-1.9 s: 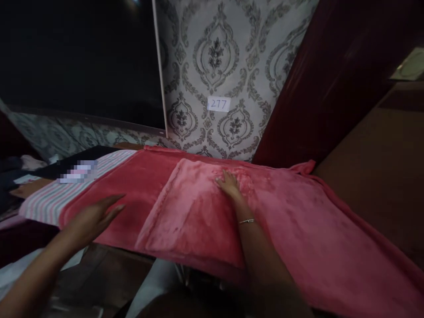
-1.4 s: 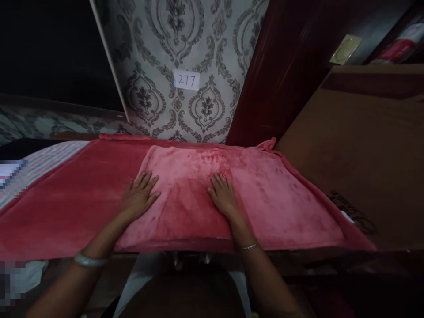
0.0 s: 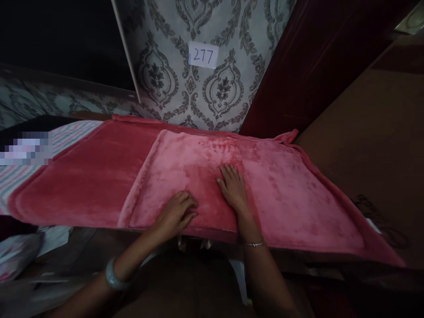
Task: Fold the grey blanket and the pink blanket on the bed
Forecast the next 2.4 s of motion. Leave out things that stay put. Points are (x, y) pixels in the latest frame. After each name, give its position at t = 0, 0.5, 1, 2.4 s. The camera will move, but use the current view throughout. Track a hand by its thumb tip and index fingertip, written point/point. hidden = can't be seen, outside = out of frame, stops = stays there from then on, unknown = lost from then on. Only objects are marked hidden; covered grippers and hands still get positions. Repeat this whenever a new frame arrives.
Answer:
left hand: (197, 212)/(197, 210) (182, 204)/(181, 212) (110, 188)/(110, 176) (123, 192)/(132, 177)
right hand: (219, 179)/(220, 168) (219, 179)/(220, 168) (218, 179)/(220, 169) (259, 201)/(260, 189)

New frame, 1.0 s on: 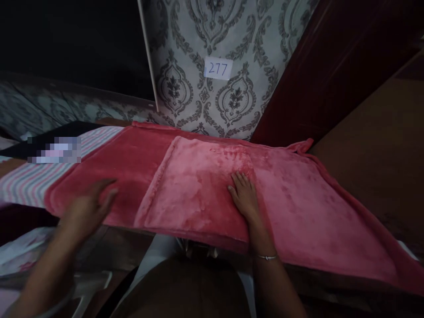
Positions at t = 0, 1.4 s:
folded pink fleece blanket: (252, 196) (242, 195)
left hand: (131, 188)/(130, 178) (139, 193)/(148, 179)
right hand: (230, 186)/(231, 176) (272, 211)/(272, 199)

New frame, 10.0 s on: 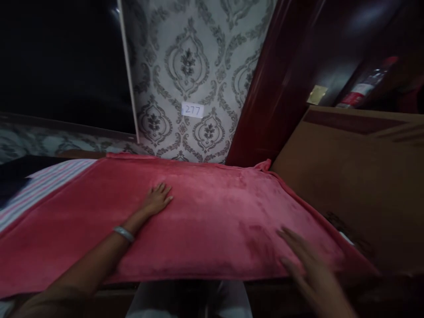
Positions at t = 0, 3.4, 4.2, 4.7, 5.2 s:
left hand: (171, 196)/(170, 187) (142, 187)/(136, 182) (137, 188)/(134, 187) (147, 193)/(145, 188) (180, 189)/(177, 181)

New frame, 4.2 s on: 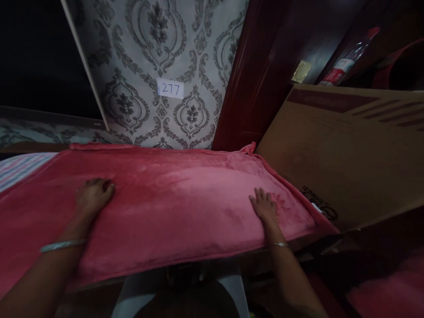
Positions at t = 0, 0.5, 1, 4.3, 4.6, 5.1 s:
left hand: (112, 183)/(109, 182) (125, 187)/(123, 182) (163, 180)/(160, 171) unknown
right hand: (251, 196)/(255, 189) (259, 203)/(264, 196) (258, 203)/(263, 195) (233, 216)/(233, 204) (206, 222)/(204, 207) (197, 209)/(196, 201)

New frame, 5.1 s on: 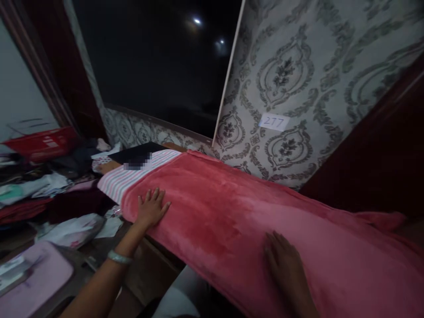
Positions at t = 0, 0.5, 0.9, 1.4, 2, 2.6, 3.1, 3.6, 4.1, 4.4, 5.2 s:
left hand: (167, 203)/(162, 192) (179, 196)/(177, 185) (196, 186)/(195, 178) (184, 172)/(181, 166) (189, 165)/(188, 160) (173, 173)/(171, 167) (143, 199)/(141, 189) (170, 213)/(172, 200) (153, 203)/(152, 193) (153, 196)/(154, 193) (152, 193)/(153, 195)
right hand: (269, 249)/(267, 237) (248, 226)/(249, 215) (249, 227)/(250, 215) (248, 225)/(248, 214) (248, 229)/(247, 216) (248, 226)/(249, 214) stops

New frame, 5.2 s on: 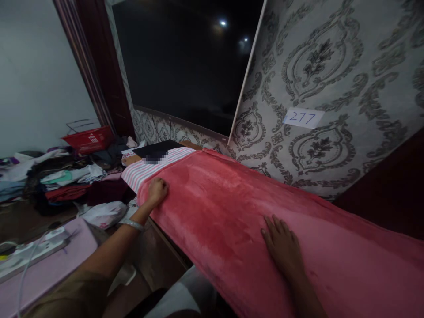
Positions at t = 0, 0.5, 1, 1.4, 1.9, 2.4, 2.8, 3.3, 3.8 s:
left hand: (166, 185)/(167, 188) (164, 180)/(163, 183) (126, 195)/(126, 196) (158, 184)/(158, 184) (154, 181)/(153, 183) (141, 210)/(137, 215) (157, 218)/(157, 217) (157, 217)/(158, 217) unknown

